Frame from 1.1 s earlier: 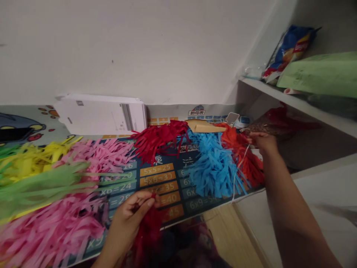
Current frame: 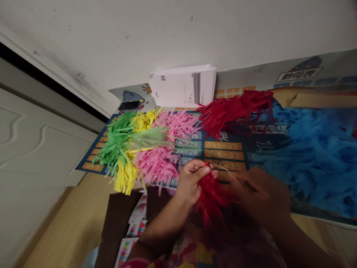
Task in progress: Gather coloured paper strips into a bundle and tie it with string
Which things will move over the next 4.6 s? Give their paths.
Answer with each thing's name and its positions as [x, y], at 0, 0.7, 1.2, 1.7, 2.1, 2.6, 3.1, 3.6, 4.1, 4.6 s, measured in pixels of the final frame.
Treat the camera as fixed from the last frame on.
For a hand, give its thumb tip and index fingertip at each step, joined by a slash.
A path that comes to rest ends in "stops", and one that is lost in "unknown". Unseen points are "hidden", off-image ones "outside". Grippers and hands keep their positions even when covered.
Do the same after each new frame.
red paper tassel: [211, 197] [220, 200] [211, 202] hidden hidden hidden hidden hidden hidden hidden
white string: [223, 169] [299, 200] outside hidden hidden hidden hidden hidden hidden hidden
light green fringed paper sheet: [150, 138] [150, 138] [150, 138] [150, 138] [153, 133] [137, 132] [139, 130] stops
pink fringed paper sheet: hidden hidden hidden hidden hidden hidden hidden [160, 145] [168, 144] [167, 145]
left hand: [212, 168]/[203, 167] [224, 182]/[216, 174] [239, 228]/[240, 228] [190, 152]/[190, 153] [147, 135]/[149, 132] [125, 132]/[126, 130] [169, 154]/[169, 149] [153, 161]/[153, 165] [166, 147]/[168, 150] [162, 148]/[163, 149]
right hand: [231, 174]/[227, 181] [228, 179]/[221, 177] unknown

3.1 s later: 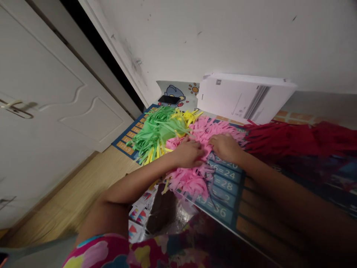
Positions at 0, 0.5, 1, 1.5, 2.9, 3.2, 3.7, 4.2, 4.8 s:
pink fringed paper sheet: hidden [198, 151] [203, 151] [201, 151] [203, 82] [293, 129] [273, 197] [278, 200] [290, 198]
left hand: [203, 162]/[203, 156] [188, 166]/[185, 168] [200, 153]/[201, 157] [196, 153]/[196, 154] [195, 43]/[195, 40] [298, 151]/[284, 151] [263, 210]/[270, 205] [258, 199]/[261, 201] [275, 214]/[272, 205]
right hand: [212, 144]/[209, 144] [216, 144]/[212, 141] [221, 156]/[218, 155] [219, 157]/[216, 157] [212, 156]/[202, 145] [248, 147]/[237, 140] outside [303, 212]/[290, 210] [316, 222]/[297, 213]

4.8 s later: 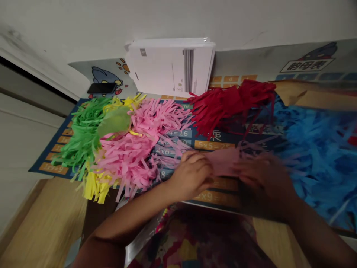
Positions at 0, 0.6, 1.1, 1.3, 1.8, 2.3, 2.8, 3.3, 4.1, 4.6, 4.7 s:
pink fringed paper sheet: [223, 162] [218, 168] [213, 166] [213, 166] [221, 166] [221, 163] [215, 163] [214, 162] [210, 158] [216, 161] [216, 162]
left hand: [214, 181]/[211, 174] [204, 173]/[203, 173] [201, 162]/[198, 164] [201, 161]/[198, 165] [207, 169]/[207, 167] [208, 172]/[207, 167] [199, 164]/[198, 164] [200, 158]/[194, 162] [204, 161]/[204, 160] [200, 162]/[197, 162] [200, 160]/[197, 161]
right hand: [239, 175]/[230, 172] [234, 171]/[230, 174] [226, 163]/[226, 165] [226, 161]/[227, 165] [234, 161]/[237, 157] [231, 169]/[228, 168] [230, 163]/[229, 166] [227, 159]/[234, 165] [220, 164]/[219, 166] [231, 162]/[232, 163] [231, 161]/[232, 163]

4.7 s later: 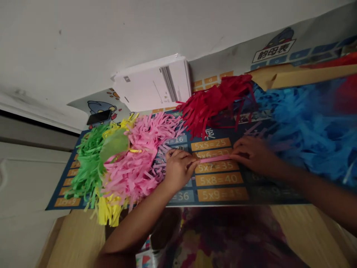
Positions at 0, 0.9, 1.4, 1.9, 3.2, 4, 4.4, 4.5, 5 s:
pink fringed paper sheet: [215, 159] [213, 160] [214, 159] [212, 160] [247, 252] [208, 230] [201, 219] [207, 225] [223, 226]
left hand: [199, 161]/[197, 162] [210, 163]/[208, 161] [204, 163]/[204, 164] [199, 161]/[199, 163] [233, 221]/[235, 214] [212, 184]/[209, 183] [212, 185]/[210, 179] [219, 189]/[218, 182] [231, 193]/[233, 192]
right hand: [228, 155]/[231, 157] [218, 155]/[222, 158] [224, 155]/[223, 156] [223, 153]/[226, 155] [234, 217]/[236, 207] [232, 118]/[228, 121] [226, 145]/[223, 144] [228, 166]/[227, 162] [242, 187]/[244, 177]

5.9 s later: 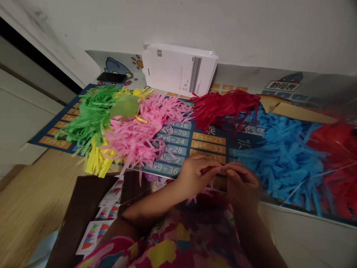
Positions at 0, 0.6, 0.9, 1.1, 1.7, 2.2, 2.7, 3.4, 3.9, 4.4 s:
white string: [304, 181] [304, 181] [304, 181] [304, 181] [304, 181] [304, 181] [308, 175] [311, 169] [274, 169] [272, 171]
pink fringed paper sheet: [205, 188] [210, 189] [201, 191] [197, 192] [198, 193] [206, 199] [214, 193] [228, 184] [211, 194] [203, 199]
left hand: [221, 168]/[224, 168] [222, 172]/[226, 171] [223, 182]/[226, 170] [220, 175]/[222, 174] [222, 179]/[224, 174] [225, 177]/[228, 178] [228, 176]/[227, 176] [226, 165]/[231, 167] [222, 171]/[214, 167] [215, 177]/[206, 170]
right hand: [226, 169]/[226, 169] [226, 172]/[228, 170] [223, 175]/[223, 172] [223, 174]/[225, 171] [224, 174]/[225, 168] [229, 178]/[230, 174] [236, 180]/[232, 176] outside [239, 175]/[236, 179] [218, 178]/[214, 178]

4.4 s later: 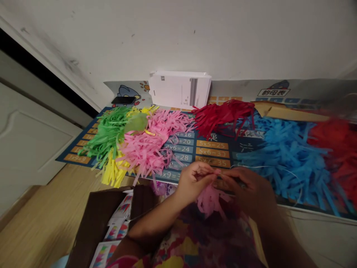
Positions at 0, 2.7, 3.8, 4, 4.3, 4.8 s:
light green fringed paper sheet: [136, 124] [129, 117] [138, 123] [138, 126] [136, 125] [125, 122]
pile of pink paper strips: [155, 139] [155, 139] [162, 145] [161, 144] [160, 146] hidden
left hand: [219, 175]/[211, 172] [137, 132]/[139, 129] [135, 138]/[138, 140] [131, 137]/[132, 138] [133, 132]/[135, 130] [125, 127]/[126, 125]
right hand: [222, 177]/[220, 178] [161, 144]/[156, 139] [148, 166]/[142, 155] [138, 155]/[138, 151] [135, 143]/[140, 147] unknown

